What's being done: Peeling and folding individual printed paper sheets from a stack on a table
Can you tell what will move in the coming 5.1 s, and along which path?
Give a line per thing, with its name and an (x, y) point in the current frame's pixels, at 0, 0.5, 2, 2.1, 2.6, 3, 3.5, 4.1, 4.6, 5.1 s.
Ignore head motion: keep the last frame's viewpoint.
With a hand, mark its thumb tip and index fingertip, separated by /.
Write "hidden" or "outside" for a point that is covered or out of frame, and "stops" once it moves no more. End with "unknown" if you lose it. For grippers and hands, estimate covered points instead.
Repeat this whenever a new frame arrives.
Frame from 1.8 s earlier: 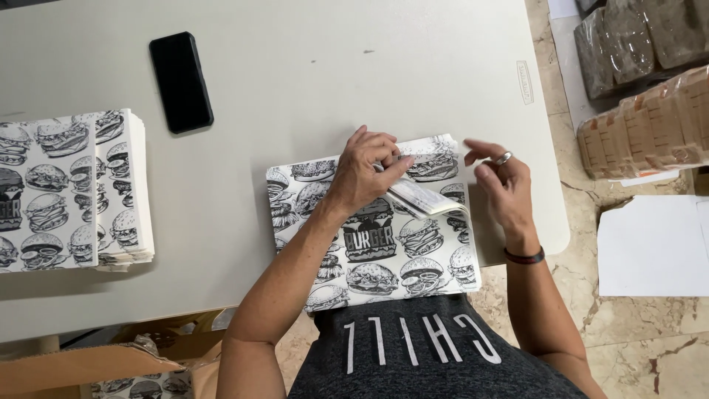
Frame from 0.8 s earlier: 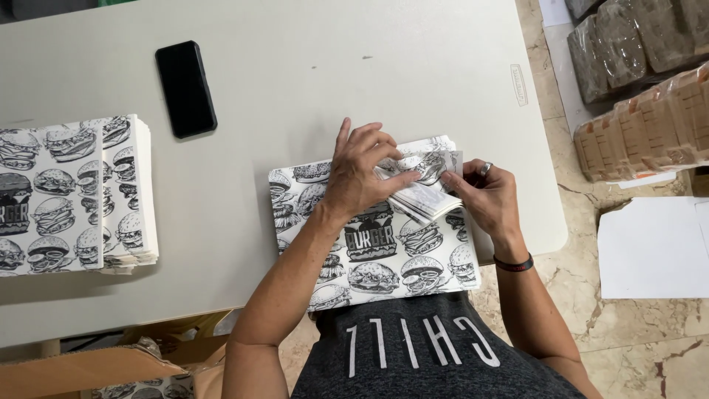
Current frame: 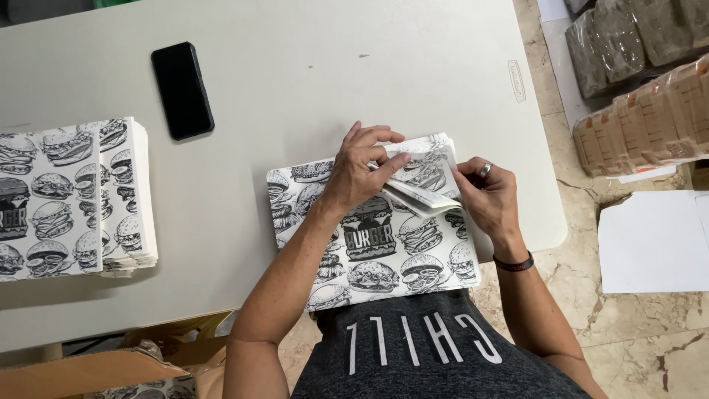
left hand: (410, 159)/(385, 177) (391, 144)/(391, 175) (411, 176)/(399, 180) (410, 169)/(395, 184) (410, 173)/(393, 177) (409, 163)/(387, 183) (412, 172)/(390, 170) (409, 162)/(386, 174) (410, 161)/(387, 178) (406, 158)/(386, 181)
right hand: (448, 169)/(447, 177) (472, 164)/(455, 154) (467, 158)/(464, 136) (465, 159)/(461, 137) (477, 168)/(456, 140) (478, 160)/(458, 135) (488, 173)/(466, 138) (485, 168)/(466, 136) (471, 166)/(452, 139) (484, 162)/(463, 134)

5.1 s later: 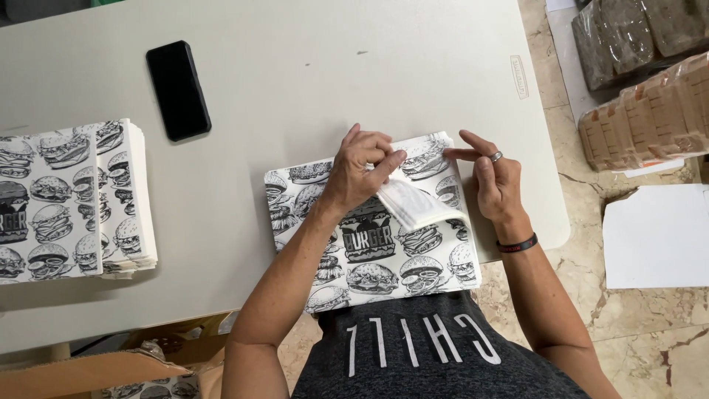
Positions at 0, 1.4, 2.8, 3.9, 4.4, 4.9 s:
right hand: (485, 161)/(464, 133) (499, 168)/(472, 133) (438, 178)/(451, 142) (452, 169)/(444, 141) (461, 156)/(458, 132) (452, 165)/(443, 139)

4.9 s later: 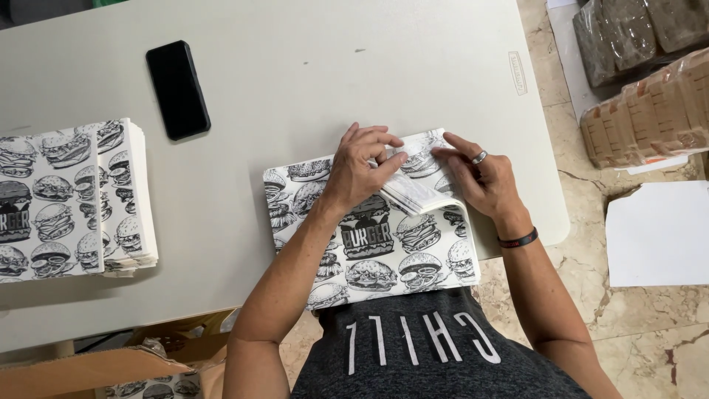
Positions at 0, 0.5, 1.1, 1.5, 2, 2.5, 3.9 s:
left hand: (405, 157)/(381, 174) (403, 149)/(386, 170) (402, 156)/(380, 174) (407, 160)/(395, 157) (409, 170)/(401, 155) (403, 159)/(380, 177) (381, 147)/(383, 182)
right hand: (449, 160)/(440, 134) (459, 155)/(453, 130) (473, 154)/(475, 122) (442, 165)/(442, 165) (431, 165)/(440, 170) (440, 164)/(441, 164) (475, 171)/(442, 179)

